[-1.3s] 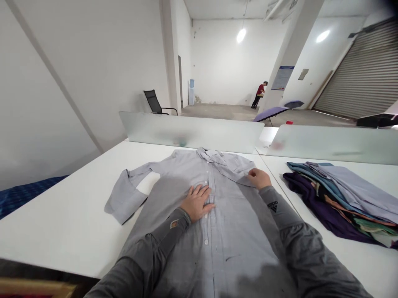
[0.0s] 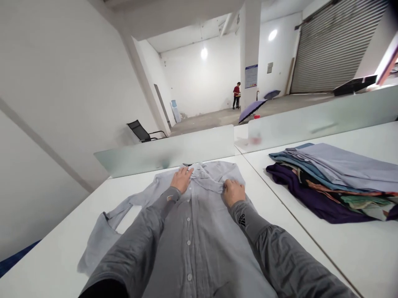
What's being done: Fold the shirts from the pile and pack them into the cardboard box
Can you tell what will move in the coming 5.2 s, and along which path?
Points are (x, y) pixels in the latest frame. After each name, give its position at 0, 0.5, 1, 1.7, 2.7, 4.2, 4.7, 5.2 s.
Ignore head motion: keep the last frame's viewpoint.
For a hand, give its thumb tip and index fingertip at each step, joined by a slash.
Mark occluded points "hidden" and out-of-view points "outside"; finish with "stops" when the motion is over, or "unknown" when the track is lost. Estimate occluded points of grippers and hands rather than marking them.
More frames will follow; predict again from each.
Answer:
left hand: (189, 180)/(193, 170) (187, 175)/(190, 173) (184, 184)/(184, 188) (180, 193)/(183, 181) (172, 197)/(170, 195) (85, 217)/(78, 220) (166, 204)/(175, 201) (160, 208)/(159, 210)
right hand: (228, 187)/(226, 187) (231, 185)/(228, 185) (233, 186)/(230, 186) (232, 185)/(230, 186) (209, 200)/(206, 193) (211, 195)/(209, 195) (215, 185)/(213, 184) (219, 199)/(219, 194)

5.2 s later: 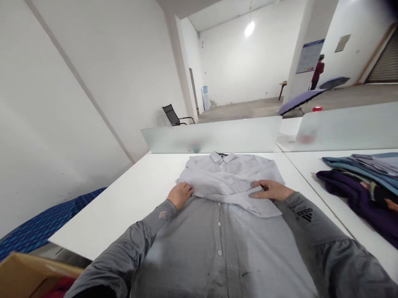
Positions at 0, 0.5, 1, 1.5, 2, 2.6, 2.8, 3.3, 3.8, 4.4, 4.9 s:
left hand: (193, 189)/(191, 191) (183, 183)/(184, 184) (192, 167)/(199, 164) (182, 164)/(182, 162) (199, 187)/(200, 179) (197, 205)/(201, 194) (191, 209)/(197, 199) (188, 194)/(192, 192) (213, 180)/(215, 173) (203, 186)/(210, 186) (205, 197)/(207, 185)
right hand: (254, 195)/(252, 190) (278, 188)/(274, 191) (260, 194)/(258, 196) (268, 185)/(267, 181) (246, 192)/(243, 183) (249, 189)/(246, 181) (245, 198)/(242, 188) (263, 187)/(259, 186) (230, 175)/(230, 172) (239, 175)/(240, 182) (243, 181)/(233, 177)

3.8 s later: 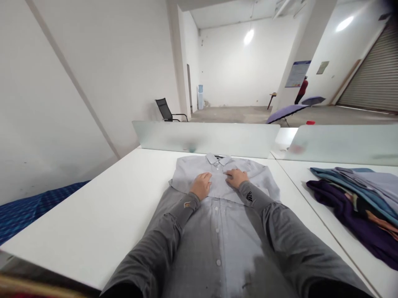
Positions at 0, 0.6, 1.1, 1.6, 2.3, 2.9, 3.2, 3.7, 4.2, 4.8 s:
left hand: (210, 182)/(213, 175) (202, 189)/(209, 190) (202, 200)/(205, 188) (158, 202)/(162, 205) (196, 168)/(196, 169) (191, 175)/(186, 174) (190, 169)/(188, 169) (188, 175)/(187, 166) (185, 177)/(185, 170) (161, 172)/(163, 173)
right hand: (227, 178)/(227, 175) (237, 180)/(237, 186) (240, 186)/(229, 181) (252, 173)/(248, 173) (271, 174)/(267, 171) (254, 170)/(249, 166) (264, 164)/(261, 162) (267, 189)/(263, 189) (262, 192)/(257, 188) (216, 192)/(216, 193)

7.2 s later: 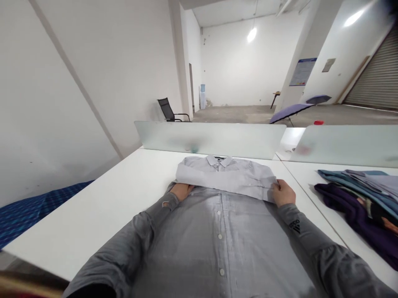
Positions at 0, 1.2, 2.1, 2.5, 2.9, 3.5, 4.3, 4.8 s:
light gray button-up shirt: (221, 222) (219, 220) (220, 227) (219, 238) (222, 249) (223, 255) (224, 265) (230, 260)
right hand: (273, 185)/(272, 182) (271, 189)/(269, 184) (245, 202)/(245, 192) (225, 245)/(225, 223) (225, 244)/(225, 223) (267, 263)/(258, 242) outside (382, 263)/(344, 246)

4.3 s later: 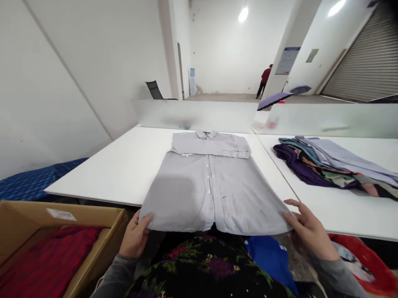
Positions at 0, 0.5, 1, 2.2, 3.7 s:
light gray button-up shirt: (211, 175) (213, 166) (211, 151) (215, 173) (198, 173)
left hand: (154, 213)/(153, 208) (157, 155)/(156, 155) (177, 141)/(174, 143) (197, 162)/(200, 155) (190, 191)/(189, 181)
right hand: (284, 215)/(283, 205) (283, 159)/(272, 160) (246, 136)/(246, 134) (255, 179)/(240, 169) (205, 167)/(203, 160)

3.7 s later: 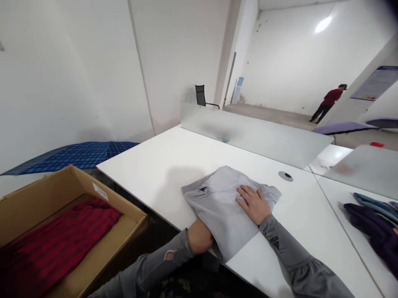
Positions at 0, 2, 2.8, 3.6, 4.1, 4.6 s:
light gray button-up shirt: (229, 205) (167, 193) (66, 229) hidden hidden hidden
left hand: (216, 230)/(218, 216) (137, 184)/(145, 173) (59, 215)/(51, 213) unknown
right hand: (237, 199)/(236, 189) (188, 189)/(190, 182) (83, 245)/(87, 237) (285, 241)/(279, 240) outside outside

